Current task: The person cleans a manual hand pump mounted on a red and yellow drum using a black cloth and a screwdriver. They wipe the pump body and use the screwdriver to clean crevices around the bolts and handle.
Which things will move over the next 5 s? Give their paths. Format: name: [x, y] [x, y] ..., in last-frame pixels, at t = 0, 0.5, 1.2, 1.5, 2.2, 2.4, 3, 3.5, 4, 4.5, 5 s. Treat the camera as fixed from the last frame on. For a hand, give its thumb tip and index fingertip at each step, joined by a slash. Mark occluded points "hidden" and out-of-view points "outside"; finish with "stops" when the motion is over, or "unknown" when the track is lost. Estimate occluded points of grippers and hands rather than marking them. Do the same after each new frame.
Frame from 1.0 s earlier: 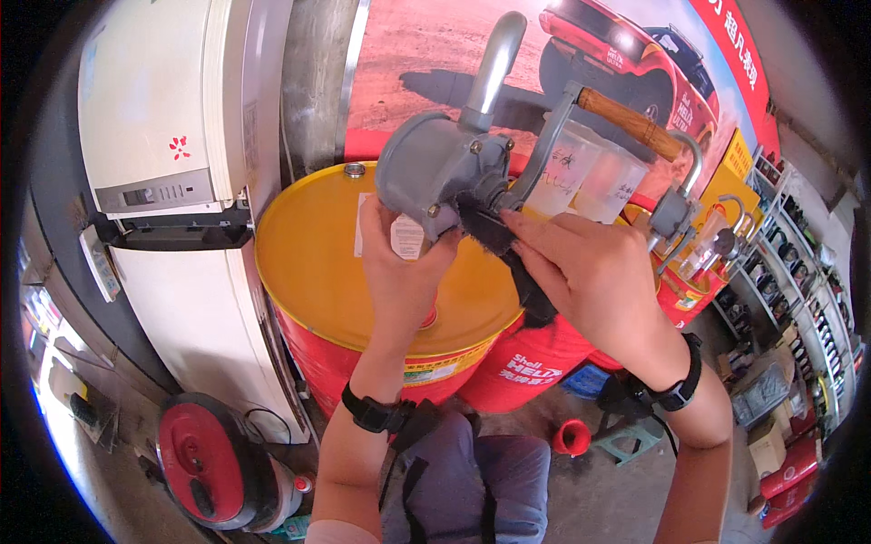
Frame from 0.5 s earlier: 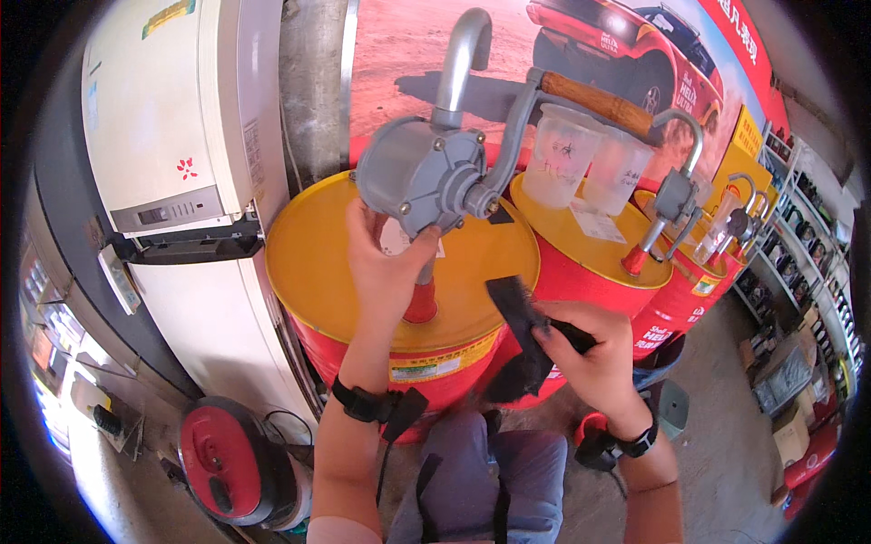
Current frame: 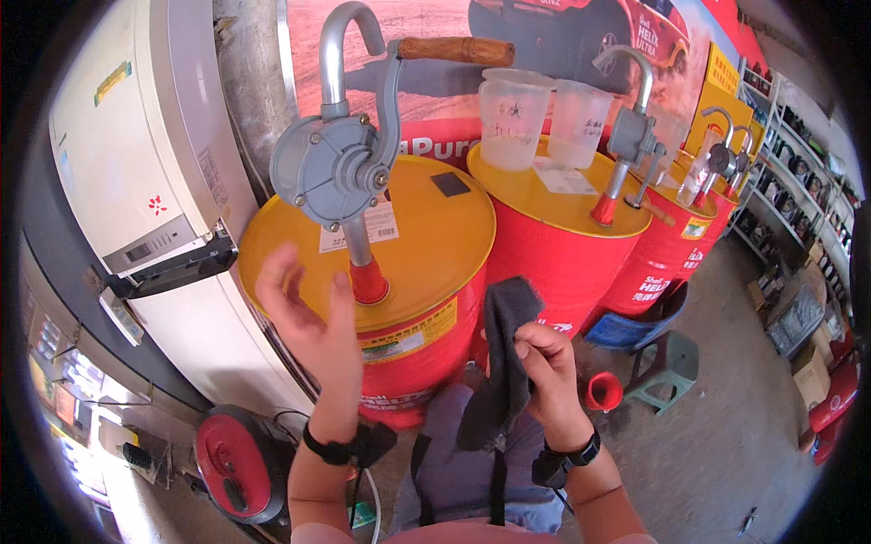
black cloth: [504, 360] [495, 368] [459, 378] [438, 364] [380, 330] [384, 294] [393, 229] [397, 206] [383, 213] stops
green and black screwdriver: [514, 335] [535, 373] [517, 382] [509, 391] [428, 389] [433, 340] [443, 229] [426, 154] [413, 174] [415, 198] [411, 196]
left hand: [350, 271]/[302, 241] [480, 331]/[479, 315] [438, 346]/[433, 340] [407, 326]/[407, 322] [375, 318]/[381, 299] [389, 298]/[380, 248] [413, 262]/[374, 191] [429, 215]/[365, 158] [421, 209]/[363, 164] [422, 214]/[368, 174] [429, 211]/[370, 172]
right hand: [506, 344]/[500, 341] [517, 379]/[512, 352] [495, 388]/[495, 358] [551, 421]/[508, 356] [413, 400]/[403, 352] [419, 352]/[410, 301] [419, 233]/[400, 199] [417, 175]/[399, 164] [400, 189]/[386, 169] [405, 209]/[392, 184] [401, 206]/[384, 181]

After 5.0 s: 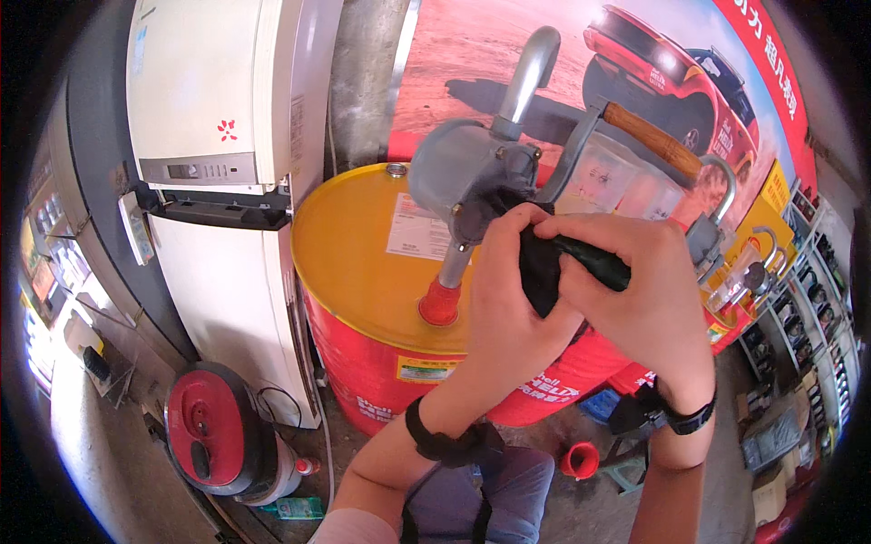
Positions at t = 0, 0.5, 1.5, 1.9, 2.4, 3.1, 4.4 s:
black cloth: [535, 258] [554, 253] [480, 270] [473, 260] [478, 247] [488, 269] [404, 298]
green and black screwdriver: [585, 257] [615, 268] [483, 307] [479, 294] [477, 286] [498, 315] [536, 368]
left hand: [577, 271]/[539, 211] [596, 276]/[552, 224] [454, 267]/[435, 205] [468, 229]/[450, 134] [466, 228]/[448, 134] [462, 227]/[447, 136] [415, 268]/[411, 264]
right hand: [575, 262]/[560, 230] [601, 282]/[573, 245] [474, 325]/[479, 285] [475, 299]/[482, 260] [467, 293]/[478, 253] [491, 325]/[494, 284] [518, 366]/[529, 342]

